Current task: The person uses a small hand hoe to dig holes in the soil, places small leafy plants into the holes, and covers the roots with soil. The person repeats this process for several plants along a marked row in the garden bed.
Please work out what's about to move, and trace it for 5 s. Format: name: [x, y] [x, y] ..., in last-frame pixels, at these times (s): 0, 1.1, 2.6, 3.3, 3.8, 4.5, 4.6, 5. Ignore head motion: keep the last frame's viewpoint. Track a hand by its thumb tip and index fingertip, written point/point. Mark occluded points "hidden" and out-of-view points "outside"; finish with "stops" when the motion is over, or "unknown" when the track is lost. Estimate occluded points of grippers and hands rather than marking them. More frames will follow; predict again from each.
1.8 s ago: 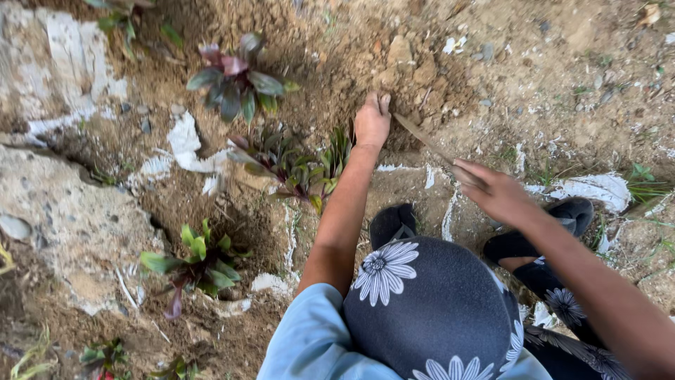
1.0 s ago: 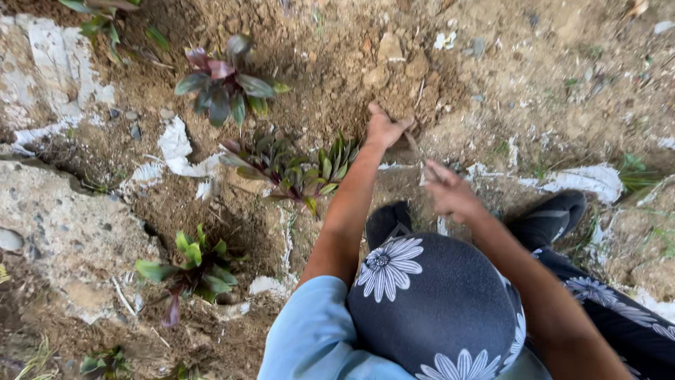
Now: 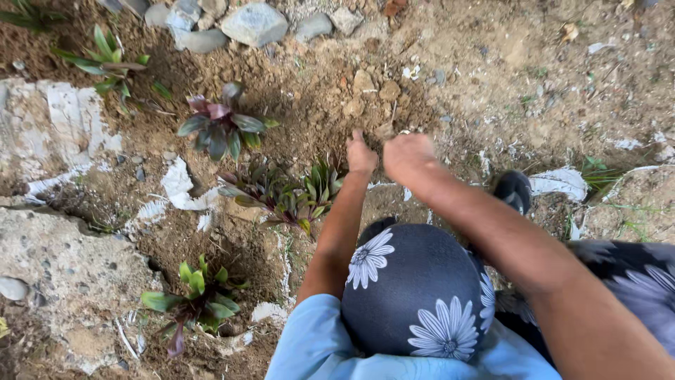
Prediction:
wooden-handled digging blade: hidden hidden [357, 164] [381, 146] [400, 132] [404, 156] [399, 156] [414, 168]
left hand: [368, 152]/[360, 130] [351, 175]/[345, 165] [345, 239]/[323, 226] [386, 236]/[364, 214] [363, 228]/[344, 216] [379, 250]/[360, 236] [378, 248]/[358, 234] [378, 241]/[359, 228]
right hand: [397, 159]/[400, 160] [385, 174]/[388, 162] [366, 182]/[379, 164] [355, 179]/[355, 168] [410, 141]/[405, 126] [429, 171]/[420, 151] [425, 171]/[417, 150] [442, 192]/[430, 164]

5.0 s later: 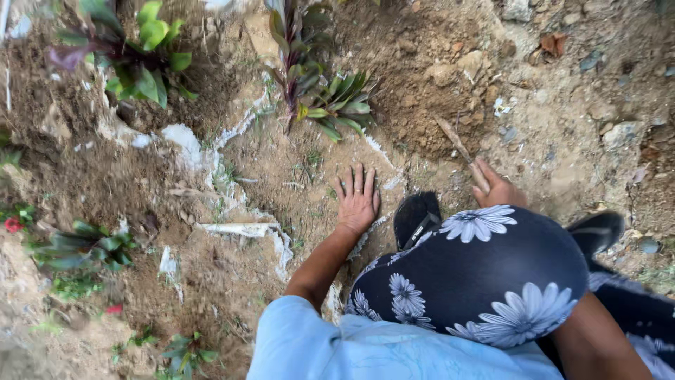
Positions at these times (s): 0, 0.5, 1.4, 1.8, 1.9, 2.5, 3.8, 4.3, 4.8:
wooden-handled digging blade: [464, 153] [474, 173] [452, 185] [463, 183] [462, 177] [462, 147] [459, 148] [429, 143] [464, 177]
left hand: [379, 194]/[372, 170] [391, 175]/[399, 156] [415, 115]/[408, 115] [427, 128]/[436, 121] [427, 128]/[431, 122] [353, 186]/[346, 168] [407, 183]/[401, 166] [421, 196]/[418, 181] [418, 185]/[406, 156]
right hand: [471, 190]/[480, 160] [497, 221]/[493, 199] [474, 225]/[473, 200] [477, 195]/[463, 196] [475, 206]/[477, 194] [470, 173]/[472, 158] [476, 155]/[471, 140] [447, 172]/[446, 151] [495, 210]/[493, 182]

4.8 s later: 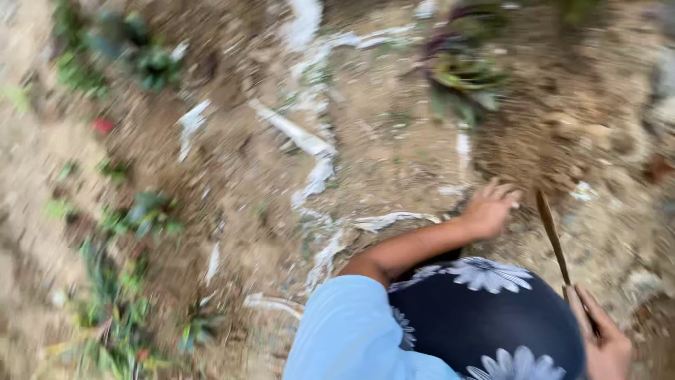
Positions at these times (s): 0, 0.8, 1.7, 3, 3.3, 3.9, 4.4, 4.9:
wooden-handled digging blade: [558, 253] [543, 256] [527, 253] [540, 209] [542, 218] [552, 203] [551, 184] [544, 237]
purple-leaved plant cutting: [459, 37] [459, 37] [459, 37] [459, 37] [459, 37] [459, 37] [459, 37] [455, 56]
green narrow-leaved plant cutting: [464, 84] [464, 84] [464, 84] [464, 84] [479, 115] [428, 126] [478, 140] [420, 165]
left hand: [501, 222]/[516, 191] [504, 163]/[502, 153] [529, 199]/[538, 160] [445, 129]/[455, 130] [453, 95]/[462, 84] [484, 144]/[481, 139] [485, 182]/[484, 175] [430, 77]/[432, 68]
right hand: [562, 301]/[579, 278] [543, 314]/[549, 294] [516, 295]/[526, 279] [514, 242]/[527, 228] [516, 263]/[533, 236] [528, 233]/[537, 217] [500, 212]/[517, 194] [441, 208]/[445, 193]

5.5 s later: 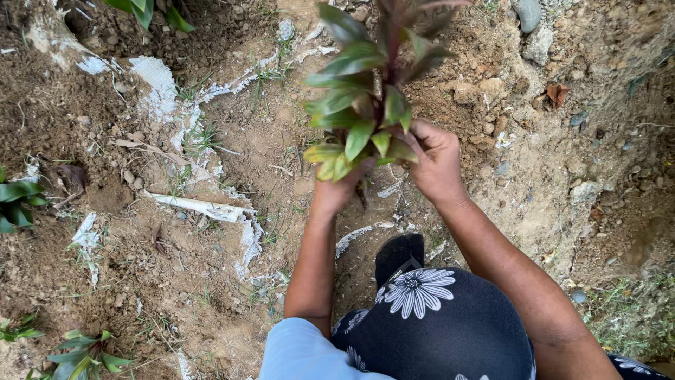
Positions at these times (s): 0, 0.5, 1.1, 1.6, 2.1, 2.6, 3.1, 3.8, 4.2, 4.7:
purple-leaved plant cutting: [385, 63] [394, 105] [359, 141] [376, 141] [348, 116] [396, 92] [365, 129] [372, 142] [373, 142] [373, 135]
green narrow-leaved plant cutting: [348, 132] [370, 152] hidden hidden [352, 138] [346, 140] [341, 146] [351, 146] [359, 161] [362, 161]
small yellow-green leafy shoot: [364, 142] [400, 186] [402, 199] [411, 201] [430, 156] [438, 133] [429, 161] [428, 189] [421, 203] [454, 147]
left hand: [368, 162]/[363, 151] [352, 153]/[358, 138] [389, 168]/[386, 156] [398, 171]/[395, 160] [376, 143]/[381, 146] [396, 169]/[397, 154] [379, 160]/[381, 151] [399, 176]/[413, 167] [406, 184]/[412, 162] [383, 184]/[388, 172]
right hand: [397, 133]/[390, 138] [403, 161]/[400, 161] [416, 169]/[408, 165] [426, 184]/[418, 182] [424, 170]/[426, 163] [417, 168]/[412, 176] [421, 183]/[420, 179] [418, 189]/[417, 178] [428, 184]/[422, 181] [432, 161]/[433, 166]

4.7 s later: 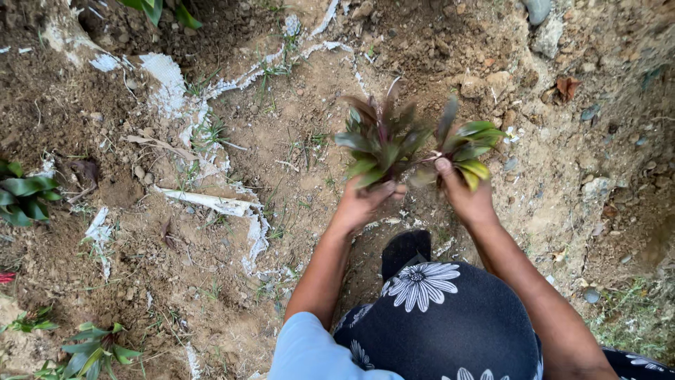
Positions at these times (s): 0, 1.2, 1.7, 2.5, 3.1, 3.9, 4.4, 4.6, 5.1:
wooden-handled digging blade: [470, 220] [470, 220] [492, 197] [507, 223] [467, 190] [455, 185] [443, 176] [482, 198] [477, 215]
purple-leaved plant cutting: [382, 137] [350, 175] [324, 141] [324, 147] [312, 145] [306, 145] [317, 141] [313, 142] [300, 148]
green narrow-leaved plant cutting: [371, 160] [324, 151] hidden hidden hidden [316, 169] stops
small yellow-green leafy shoot: [466, 148] [316, 205] stops
left hand: [393, 185]/[397, 173] [360, 165]/[382, 162] [346, 138]/[356, 131] [336, 142]/[344, 134] [330, 151]/[340, 146] [342, 143]/[346, 141] [351, 143]/[346, 138] [349, 141]/[346, 137] [336, 141]/[345, 144]
right hand: [444, 162]/[445, 167] [396, 200]/[392, 192] [493, 254]/[499, 224] [515, 271]/[513, 242] [463, 238]/[468, 208] [446, 221]/[452, 195] [435, 205]/[433, 190] [473, 244]/[476, 219] [465, 250]/[468, 224]

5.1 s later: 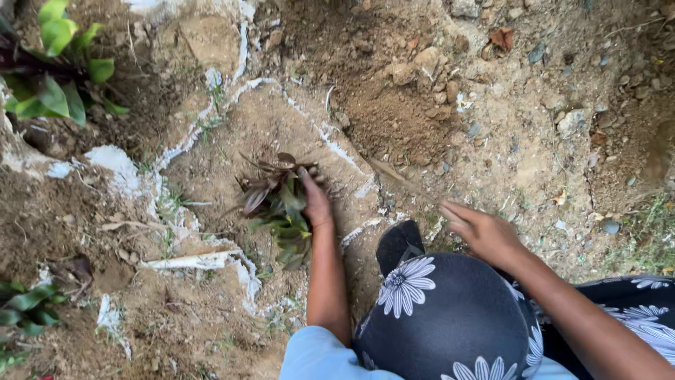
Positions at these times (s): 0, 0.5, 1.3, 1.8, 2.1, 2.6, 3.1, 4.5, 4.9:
wooden-handled digging blade: [417, 191] [372, 163] [382, 174] [425, 159] [409, 164] [424, 172] [456, 161] [468, 147] [461, 188]
purple-leaved plant cutting: [272, 187] [273, 182] [310, 152] [333, 145] [345, 131] [387, 128] [391, 132] [397, 130] [397, 130]
left hand: [302, 169]/[313, 168] [298, 166]/[297, 162] [341, 159]/[335, 149] [329, 166]/[332, 159] [354, 135]/[358, 137] [365, 123]/[360, 122] [375, 116]/[368, 121] [384, 98]/[377, 83] [408, 175]/[416, 168]
right hand: [447, 227]/[440, 200] [398, 202]/[394, 180] [400, 210]/[397, 185] [439, 165]/[425, 170] [416, 202]/[415, 162] [447, 204]/[441, 178] [466, 186]/[467, 166] [475, 192]/[483, 166] [483, 221]/[473, 206]

